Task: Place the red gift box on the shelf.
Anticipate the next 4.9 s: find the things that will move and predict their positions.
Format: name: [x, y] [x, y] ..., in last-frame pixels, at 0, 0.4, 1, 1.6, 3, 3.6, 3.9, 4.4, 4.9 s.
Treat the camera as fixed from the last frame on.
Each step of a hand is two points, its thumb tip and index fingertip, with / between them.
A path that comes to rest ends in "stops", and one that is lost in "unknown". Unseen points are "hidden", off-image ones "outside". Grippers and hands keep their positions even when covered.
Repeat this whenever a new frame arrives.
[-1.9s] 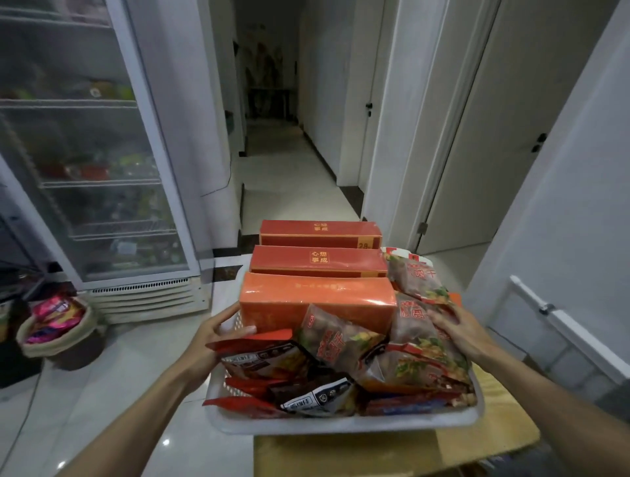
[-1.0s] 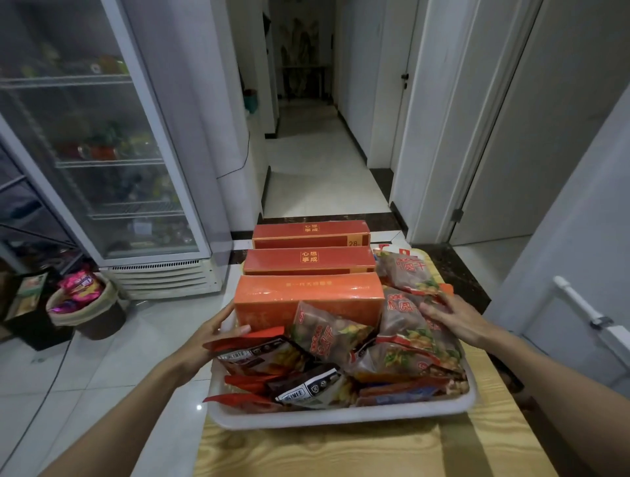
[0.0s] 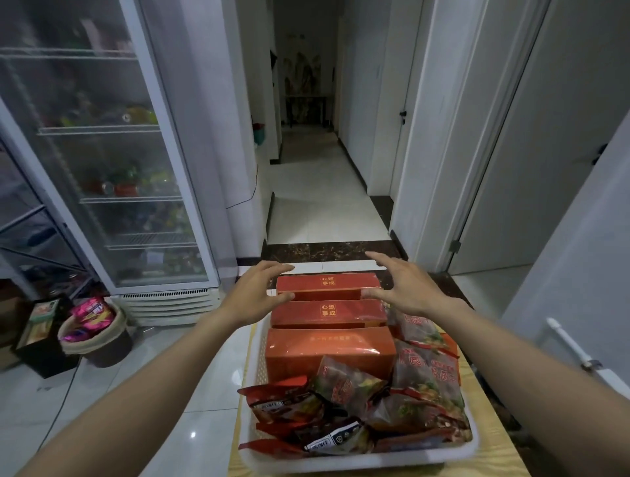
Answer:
red gift box: [328, 285] [328, 286] [325, 271] [337, 224] hidden hidden hidden hidden hidden
left hand: [295, 292]/[292, 262] [294, 294]/[293, 269] [288, 262]/[294, 247] [283, 178]/[267, 111] unknown
right hand: [360, 292]/[366, 250] [362, 294]/[359, 264] [362, 263]/[358, 245] [413, 156]/[410, 138] unknown

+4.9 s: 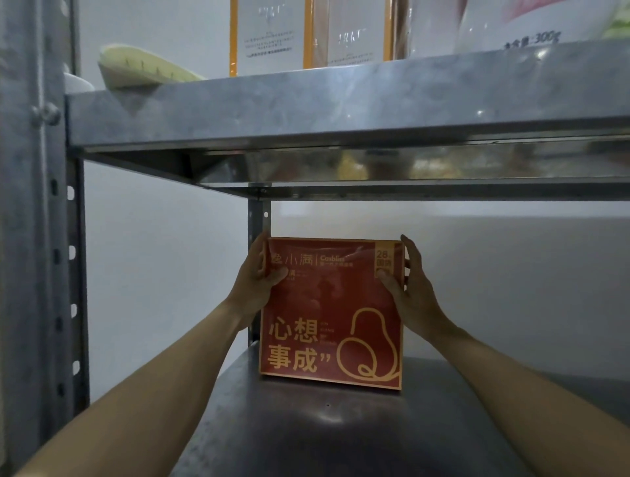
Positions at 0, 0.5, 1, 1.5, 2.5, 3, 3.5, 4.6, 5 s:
left hand: [289, 265]/[284, 236] [290, 268]/[251, 228] [235, 408]/[188, 298] unknown
right hand: [378, 270]/[400, 237] [381, 303]/[409, 233] [340, 476]/[353, 310] unknown

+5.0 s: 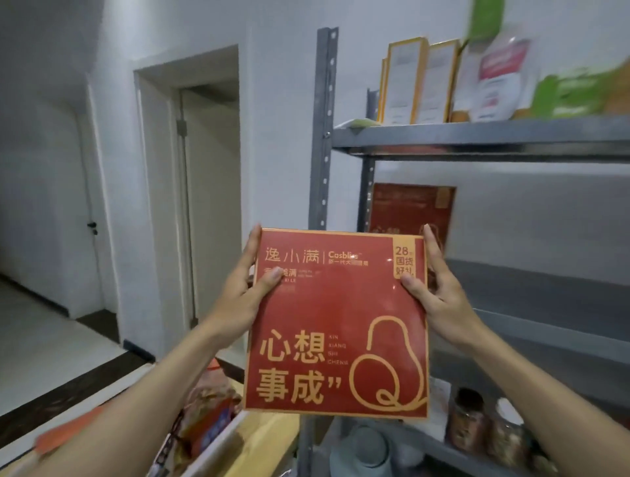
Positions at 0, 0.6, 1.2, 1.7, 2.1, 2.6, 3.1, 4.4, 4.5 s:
red gift box: [339, 324] [521, 259] [511, 241] [505, 242] [514, 243] [502, 242] [500, 241] [472, 232] [472, 232]
left hand: [281, 264]/[256, 217] [480, 208]/[459, 170] [482, 203]/[470, 172] [478, 205]/[466, 178] [487, 208]/[473, 180] [478, 207]/[467, 181] [478, 207]/[467, 174] [267, 286]/[252, 246] [211, 312]/[198, 272]
right hand: [402, 272]/[430, 220] [606, 218]/outside [568, 214]/[594, 184] [555, 214]/[578, 188] [566, 214]/[587, 188] [553, 213]/[571, 190] [551, 213]/[589, 182] [288, 293]/[295, 245] [240, 317]/[249, 266]

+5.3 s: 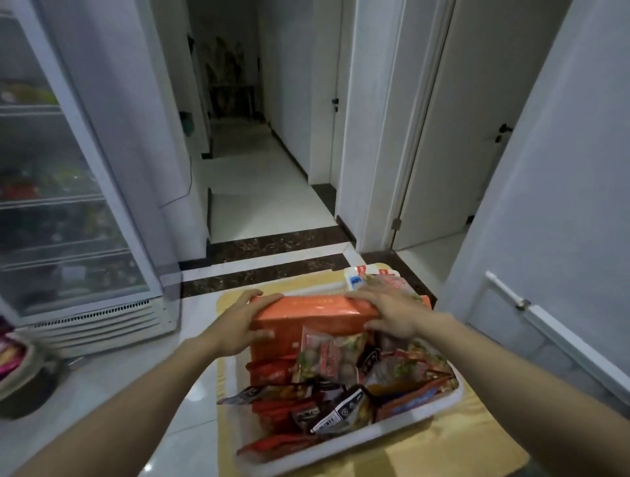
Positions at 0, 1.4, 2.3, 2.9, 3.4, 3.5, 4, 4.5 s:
orange cashew gift box: [313, 317] [398, 290] hidden hidden hidden hidden hidden hidden
left hand: [276, 331]/[283, 293] [302, 190]/[265, 50] unknown
right hand: [359, 324]/[342, 290] outside unknown

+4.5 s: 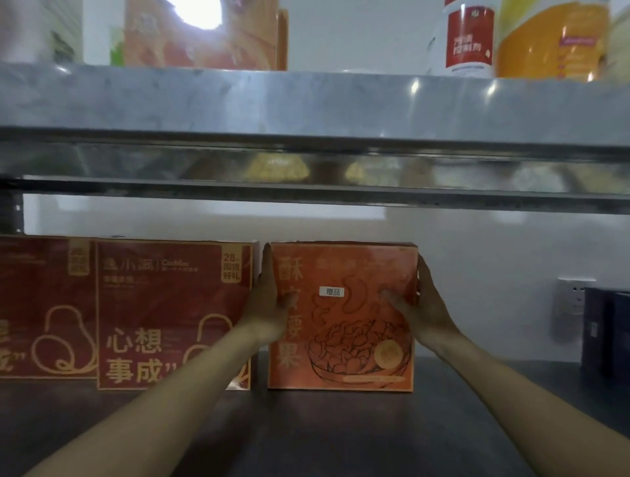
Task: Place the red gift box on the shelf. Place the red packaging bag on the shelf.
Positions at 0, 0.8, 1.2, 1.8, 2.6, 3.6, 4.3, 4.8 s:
left hand: [296, 289]/[268, 241] [317, 330]/[310, 260] [227, 412]/[214, 296] unknown
right hand: [381, 289]/[409, 250] [359, 373]/[380, 298] outside/[264, 329] unknown

